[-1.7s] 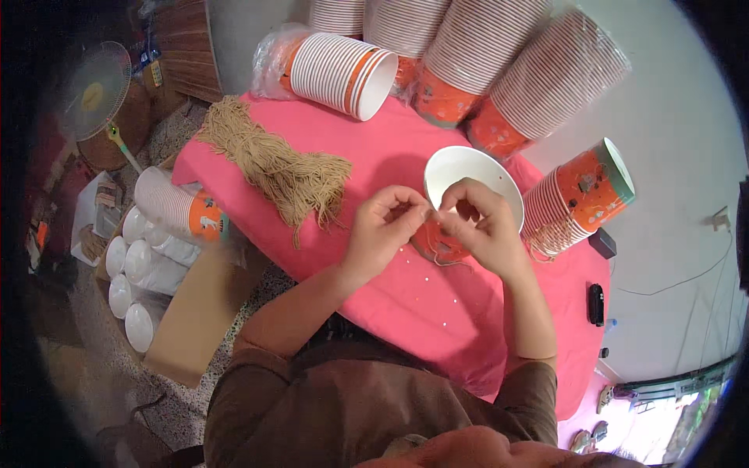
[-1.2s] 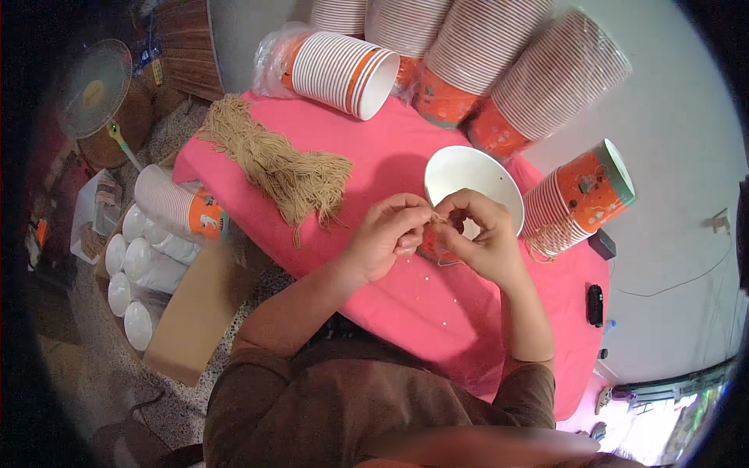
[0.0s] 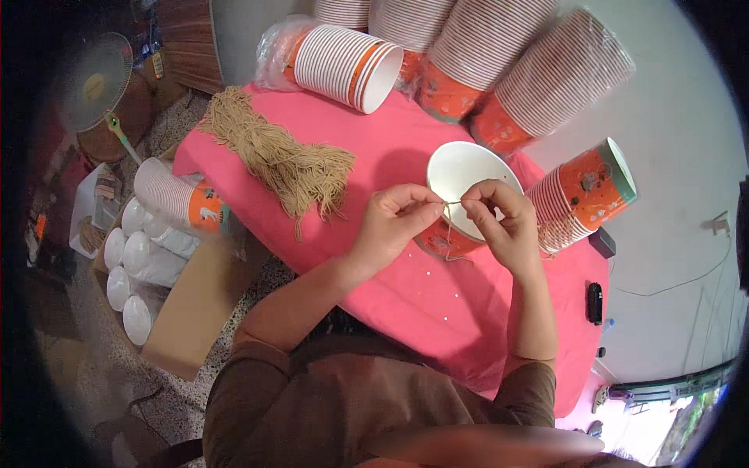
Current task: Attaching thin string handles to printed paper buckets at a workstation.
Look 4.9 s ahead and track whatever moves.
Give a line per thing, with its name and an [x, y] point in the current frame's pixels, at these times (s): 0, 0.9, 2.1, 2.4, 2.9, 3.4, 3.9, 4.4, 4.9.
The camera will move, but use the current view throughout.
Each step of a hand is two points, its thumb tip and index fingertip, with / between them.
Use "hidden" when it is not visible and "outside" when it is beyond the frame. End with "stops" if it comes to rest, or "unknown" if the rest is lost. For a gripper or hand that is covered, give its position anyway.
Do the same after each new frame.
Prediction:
orange printed paper bucket: [469, 199] [467, 199] [475, 201] [479, 200] [484, 198] [488, 185] [513, 186] [502, 190] [492, 189]
thin tan string: [449, 218] [437, 212] [445, 225] [424, 251] [417, 246] [415, 239] [477, 208] [534, 191] [524, 185]
left hand: [437, 206]/[441, 199] [420, 213]/[427, 213] [439, 215]/[433, 214] [441, 207]/[439, 202] [443, 206]/[441, 201] [442, 182]/[439, 179] [464, 254]/[491, 236] [421, 134]/[416, 127] [462, 221]/[468, 232]
right hand: [466, 204]/[467, 200] [442, 224]/[453, 218] [459, 278]/[465, 272] [413, 309]/[414, 298] [392, 312]/[395, 308] [395, 317]/[399, 314] [503, 238]/[501, 236] [557, 210]/[553, 200] [558, 194]/[557, 185]

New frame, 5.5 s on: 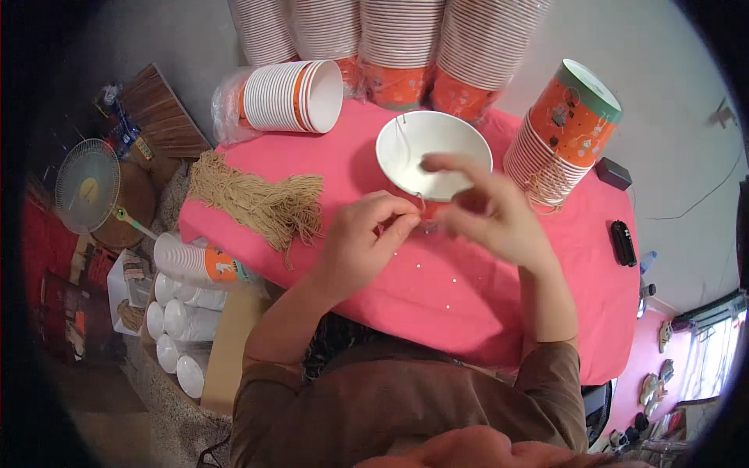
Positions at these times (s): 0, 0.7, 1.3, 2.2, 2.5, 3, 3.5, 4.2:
orange printed paper bucket: [432, 166] [432, 166] [425, 168] [437, 156] [439, 157] [447, 158] [452, 181] [417, 186]
thin tan string: [408, 158] [401, 170] [420, 162] [413, 156] [412, 152] [416, 164] [465, 173] [412, 189]
left hand: [413, 221]/[413, 214] [417, 214]/[417, 215] [387, 191]/[389, 177] [402, 238]/[412, 221] unknown
right hand: [448, 213]/[434, 167] [437, 212]/[436, 206] [460, 178]/[463, 175] [439, 218]/[444, 211] [436, 221]/[442, 212] [434, 226]/[436, 218] [430, 231]/[427, 216] [438, 185]/[436, 176]

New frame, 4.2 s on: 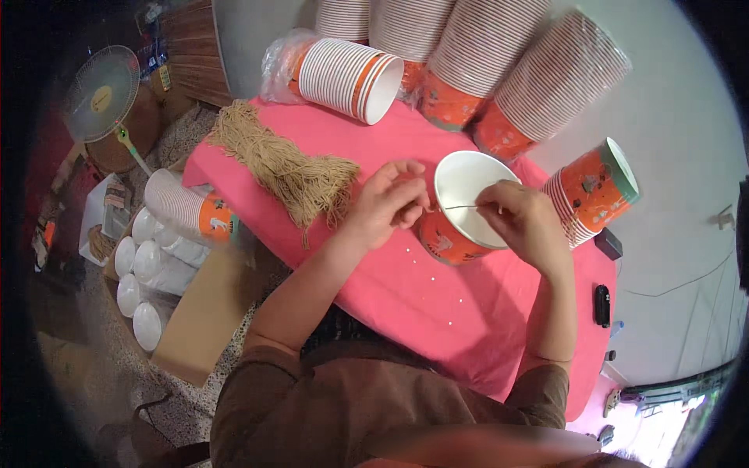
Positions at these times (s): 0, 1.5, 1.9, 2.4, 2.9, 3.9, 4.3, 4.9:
orange printed paper bucket: [470, 207] [465, 211] [464, 210] [468, 210] [468, 211] [459, 215] [454, 215] [448, 206]
thin tan string: [460, 207] [435, 198] [432, 195] [437, 201] [433, 200] [440, 189] [442, 187] [435, 187]
left hand: [417, 181]/[419, 176] [425, 196]/[427, 198] [426, 199]/[429, 194] [425, 195]/[425, 191] [420, 192]/[424, 197] [428, 191]/[432, 187] [426, 195]/[426, 193] [430, 194]/[427, 186]
right hand: [487, 211]/[487, 203] [438, 188]/[448, 183] [436, 192]/[446, 188] [438, 190]/[441, 198] [441, 199]/[440, 192] [451, 187]/[452, 184] [456, 181]/[459, 184] [447, 183]/[447, 183]

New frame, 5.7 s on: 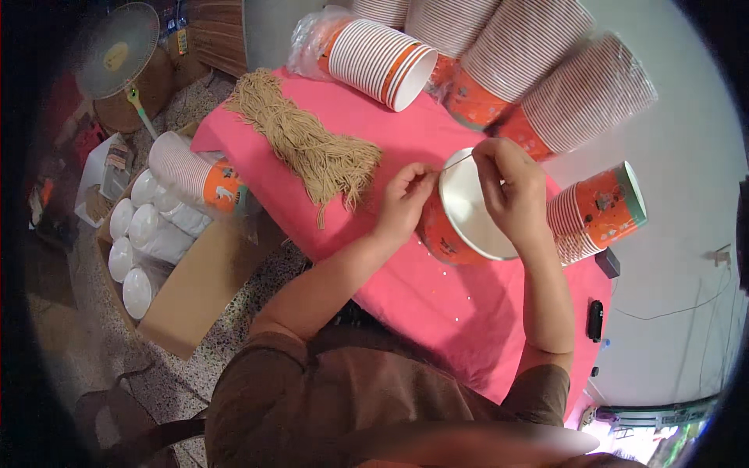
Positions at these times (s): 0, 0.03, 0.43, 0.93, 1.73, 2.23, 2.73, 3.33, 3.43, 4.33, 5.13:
orange printed paper bucket: [470, 211] [472, 213] [485, 213] [494, 225] [504, 189] [516, 196] [518, 201] [529, 214] [531, 215] [507, 210] [637, 194]
thin tan string: [459, 161] [460, 163] [481, 165] [490, 178] [488, 215] [494, 221] [481, 226] [480, 235] [485, 235] [515, 195] [594, 239]
left hand: [432, 176]/[435, 172] [437, 176]/[440, 172] [446, 184]/[450, 179] [453, 205]/[465, 182] [473, 203]/[477, 194] [486, 230]/[488, 232] [477, 225]/[481, 228] [486, 219]/[485, 224] [493, 217]/[492, 226] [475, 155]/[478, 154] [456, 192]/[461, 190]
right hand: [481, 162]/[484, 156] [484, 160]/[486, 154] [535, 139]/[530, 139] [512, 184]/[511, 170] [498, 246]/[500, 235] [487, 257]/[490, 249] [477, 267]/[478, 258] [471, 279]/[478, 272] [480, 276]/[486, 267] [531, 267]/[545, 236] [701, 204]/[690, 187]

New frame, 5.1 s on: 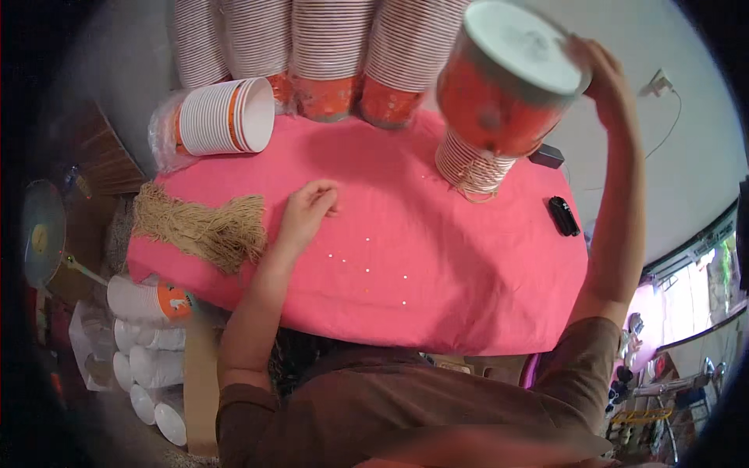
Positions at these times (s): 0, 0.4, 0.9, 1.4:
orange printed paper bucket: [509, 80] [523, 67] [505, 96] [502, 101]
thin tan string: [491, 150] [507, 109] [486, 132] [483, 138]
left hand: [334, 194]/[340, 188] [330, 207]/[336, 204] stops
right hand: [587, 43]/[567, 36] [579, 45]/[570, 49] [552, 76]/[548, 85] [548, 79]/[543, 88]

